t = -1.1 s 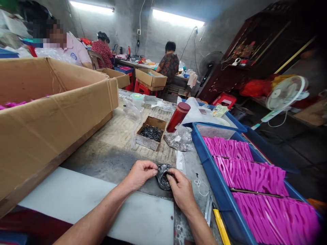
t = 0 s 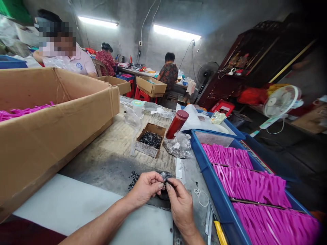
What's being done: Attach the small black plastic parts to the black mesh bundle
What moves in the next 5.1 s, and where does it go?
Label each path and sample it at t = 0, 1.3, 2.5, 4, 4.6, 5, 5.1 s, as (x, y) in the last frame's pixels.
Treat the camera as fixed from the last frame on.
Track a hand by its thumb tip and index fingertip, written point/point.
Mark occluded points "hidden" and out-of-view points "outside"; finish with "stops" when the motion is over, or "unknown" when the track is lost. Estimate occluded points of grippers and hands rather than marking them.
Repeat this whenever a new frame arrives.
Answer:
left hand: (167, 185)/(163, 184) (168, 185)/(164, 185) (165, 186)/(164, 189) (150, 146)/(151, 147) (139, 171)/(143, 174) (139, 183)/(143, 183) (139, 183)/(143, 184)
right hand: (168, 186)/(165, 181) (169, 185)/(165, 188) (170, 184)/(166, 188) (172, 185)/(167, 181) stops

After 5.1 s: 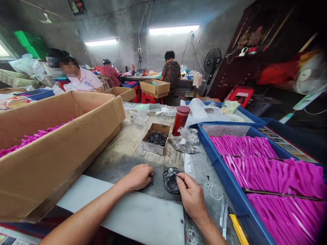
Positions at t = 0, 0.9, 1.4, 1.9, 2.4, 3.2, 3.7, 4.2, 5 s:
small black plastic part: hidden (160, 175) (161, 176) (163, 178) (165, 182) (167, 185) (167, 185) (167, 187) (168, 190)
left hand: (148, 178)/(152, 180) (156, 176)/(160, 179) (160, 179)/(164, 178) (162, 183)/(164, 182) (163, 184)/(164, 185) (164, 185)/(165, 191) (164, 185)/(166, 190) (163, 188)/(166, 193) (165, 191)/(167, 195)
right hand: (179, 178)/(175, 177) (175, 183)/(171, 185) (177, 183)/(173, 184) (176, 182)/(170, 181) (172, 185)/(168, 185) (172, 187)/(169, 187) (172, 188)/(169, 188) (171, 189)/(168, 190) (172, 192)/(169, 190)

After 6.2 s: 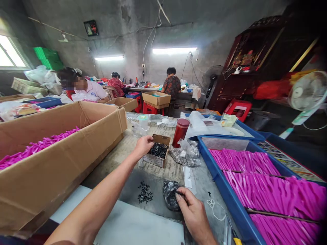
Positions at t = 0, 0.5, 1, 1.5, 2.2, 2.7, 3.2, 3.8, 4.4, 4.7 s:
small black plastic part: hidden hidden hidden hidden (161, 187) (163, 187) (166, 192) (168, 193) stops
left hand: (153, 144)/(155, 143) (148, 190)/(151, 192) (148, 193)/(151, 196) (150, 189)/(152, 193) (160, 189)/(159, 190) (164, 191)/(165, 186) (165, 195)/(165, 195) (168, 195)/(166, 197) stops
right hand: (177, 195)/(174, 194) (178, 195)/(175, 194) (178, 194)/(175, 194) (176, 199)/(173, 201) (177, 198)/(173, 198) (176, 195)/(171, 196) (173, 195)/(172, 194) (171, 194)/(171, 196) stops

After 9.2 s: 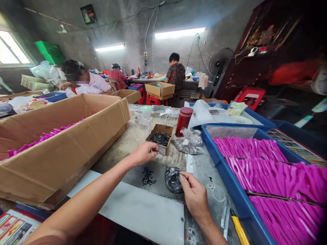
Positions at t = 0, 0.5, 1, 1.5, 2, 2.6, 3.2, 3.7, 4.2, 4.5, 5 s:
small black plastic part: hidden hidden (160, 172) (161, 170) (163, 175) (164, 175) (164, 178) (166, 177) (168, 180) stops
left hand: (154, 153)/(158, 153) (155, 179)/(157, 181) (157, 173)/(160, 176) (159, 173)/(164, 172) (161, 178)/(164, 177) (163, 177)/(166, 178) (162, 180)/(165, 181) (163, 179)/(165, 181) (166, 180)/(168, 183) stops
right hand: (181, 177)/(178, 174) (181, 177)/(177, 175) (177, 179)/(173, 180) (178, 183)/(174, 185) (177, 183)/(174, 185) (178, 183)/(174, 185) (176, 180)/(171, 178) (177, 179)/(171, 178) (172, 179)/(172, 181) stops

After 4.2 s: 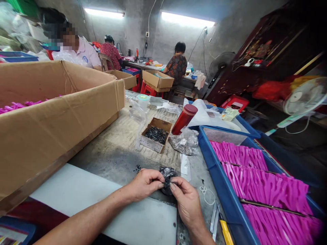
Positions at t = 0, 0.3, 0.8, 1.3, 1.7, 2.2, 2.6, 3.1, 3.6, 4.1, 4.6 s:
small black plastic part: (165, 183) (166, 183) (166, 182) (166, 182) (166, 182) (166, 182) (166, 182) (166, 182) (166, 183) (166, 184) (156, 164)
left hand: (162, 184)/(164, 187) (163, 184)/(166, 187) (162, 183)/(165, 187) (162, 183)/(165, 186) (161, 183)/(165, 187) (161, 183)/(164, 187) (161, 182)/(164, 187) (160, 183)/(164, 188) (161, 183)/(164, 187) (160, 185)/(164, 189) (154, 165)/(156, 167)
right hand: (170, 184)/(169, 185) (169, 183)/(168, 184) (169, 183)/(167, 185) (168, 183)/(167, 186) (168, 183)/(166, 186) (169, 183)/(167, 184) (169, 182)/(167, 184) (169, 183)/(167, 185) (169, 182)/(166, 186) (168, 183)/(166, 188) (176, 180)/(171, 182)

